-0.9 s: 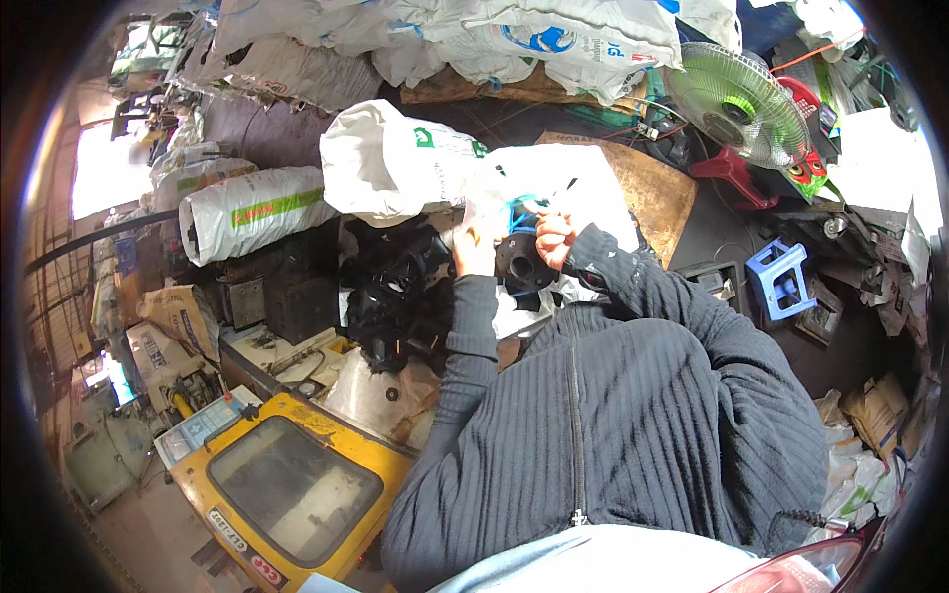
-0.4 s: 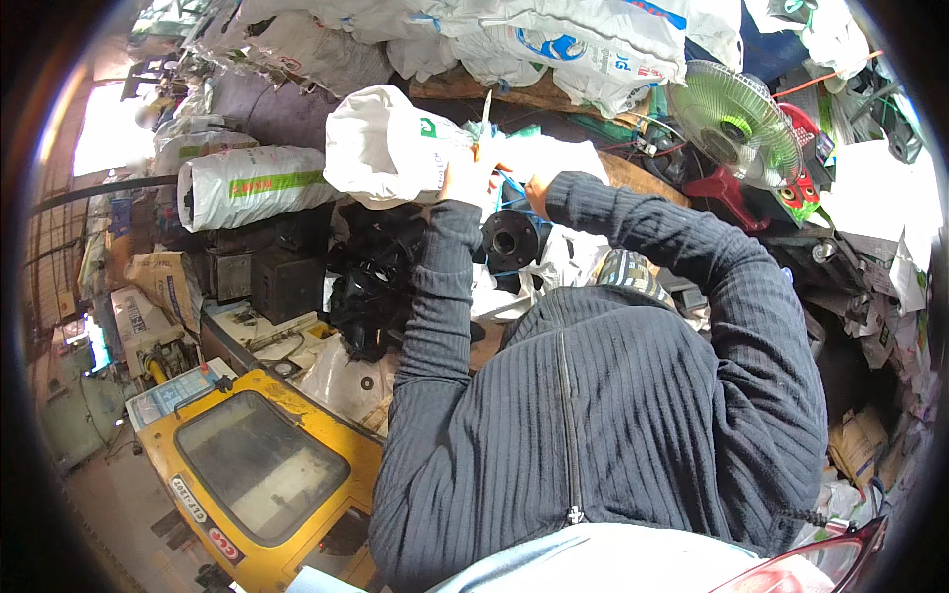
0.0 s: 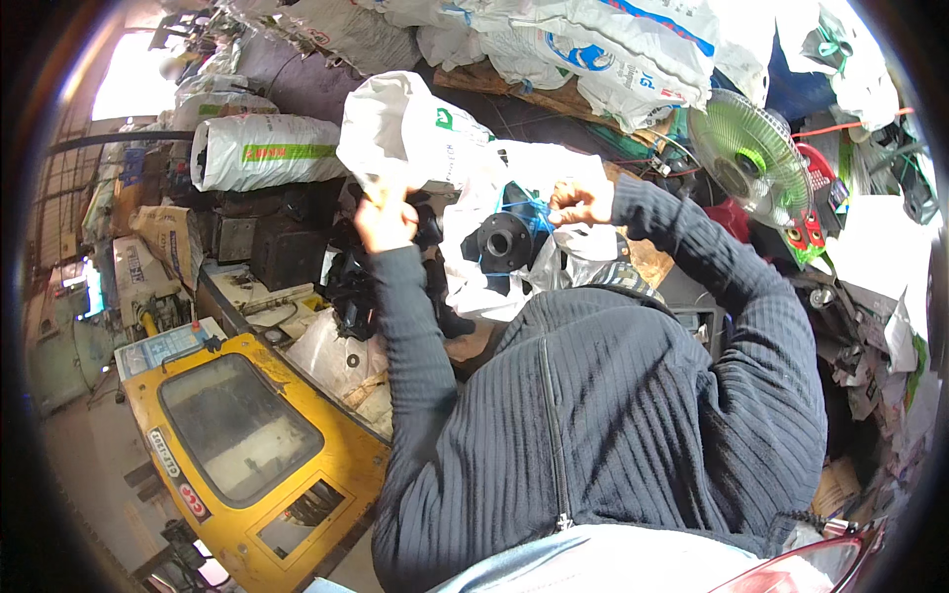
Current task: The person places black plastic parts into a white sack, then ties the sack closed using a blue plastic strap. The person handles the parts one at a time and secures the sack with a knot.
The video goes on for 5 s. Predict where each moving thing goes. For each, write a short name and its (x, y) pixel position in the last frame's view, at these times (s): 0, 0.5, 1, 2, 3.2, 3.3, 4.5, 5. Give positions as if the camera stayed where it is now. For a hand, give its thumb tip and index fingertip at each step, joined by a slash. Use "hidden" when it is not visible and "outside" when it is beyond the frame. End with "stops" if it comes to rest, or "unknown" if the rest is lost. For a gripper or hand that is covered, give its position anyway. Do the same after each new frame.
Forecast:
blue plastic strap: (531, 211) (529, 211) (542, 223) (521, 214) (514, 201) (514, 203) (509, 193) (520, 200)
small knife: (365, 181) (451, 153) (541, 134) (488, 171) hidden hidden hidden hidden
left hand: (398, 183)/(396, 180) (552, 239)/(548, 239) (548, 174)/(552, 157) (495, 193)/(486, 184) (501, 209)/(500, 193) (503, 209)/(502, 194) (499, 204)/(494, 198) (510, 210)/(504, 202)
right hand: (549, 213)/(554, 214) (577, 224)/(575, 241) (582, 226)/(568, 204) (525, 199)/(516, 193) (513, 204)/(518, 207) (512, 204)/(518, 206) (515, 200)/(511, 196) (526, 200)/(517, 199)

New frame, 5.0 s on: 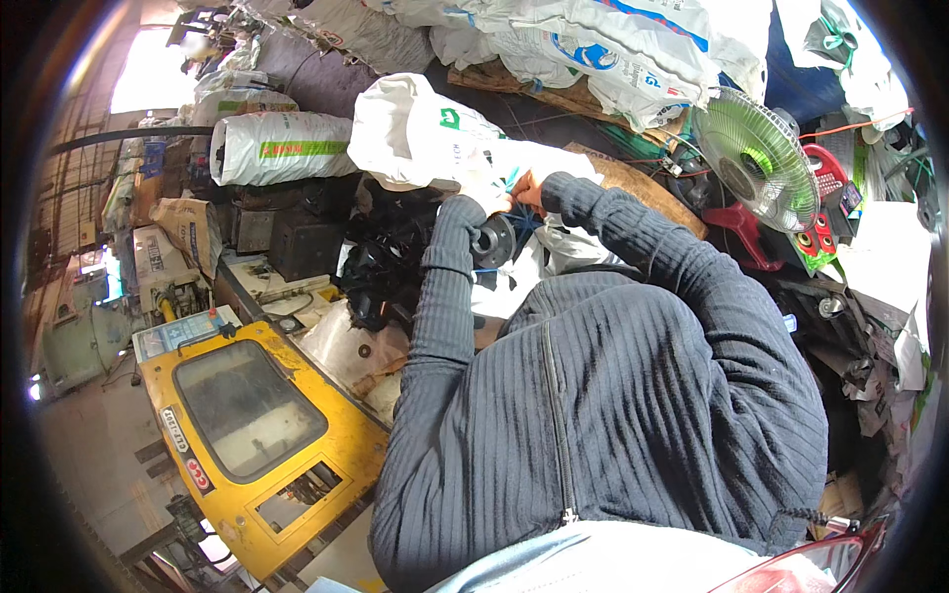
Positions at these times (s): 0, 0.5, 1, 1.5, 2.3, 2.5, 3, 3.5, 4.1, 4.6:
white woven sack of black parts: (531, 242) (531, 242) (531, 242) (531, 242) (531, 242) (531, 242) (531, 242) (531, 242) (541, 219) (547, 232)
blue plastic strap: (516, 200) (510, 207) (525, 224) (523, 224) (510, 215) (503, 215) (524, 230) (550, 215) stops
small knife: hidden hidden hidden hidden (442, 198) (411, 206) (421, 215) (396, 236) hidden hidden
left hand: (507, 209)/(503, 201) (493, 202)/(490, 204) (465, 205)/(472, 211) (492, 202)/(487, 196) (464, 201)/(465, 210) (443, 207)/(443, 221) (452, 215)/(451, 229) (415, 234)/(422, 238) (444, 185)/(436, 183) (400, 176)/(397, 175)
right hand: (522, 200)/(514, 198) (528, 211)/(525, 207) (554, 250)/(561, 251) (548, 234)/(550, 232) (527, 222)/(523, 209) (524, 221)/(520, 206) (558, 251)/(552, 240) (572, 208)/(586, 172) (577, 169)/(578, 152) (622, 275)/(635, 264)

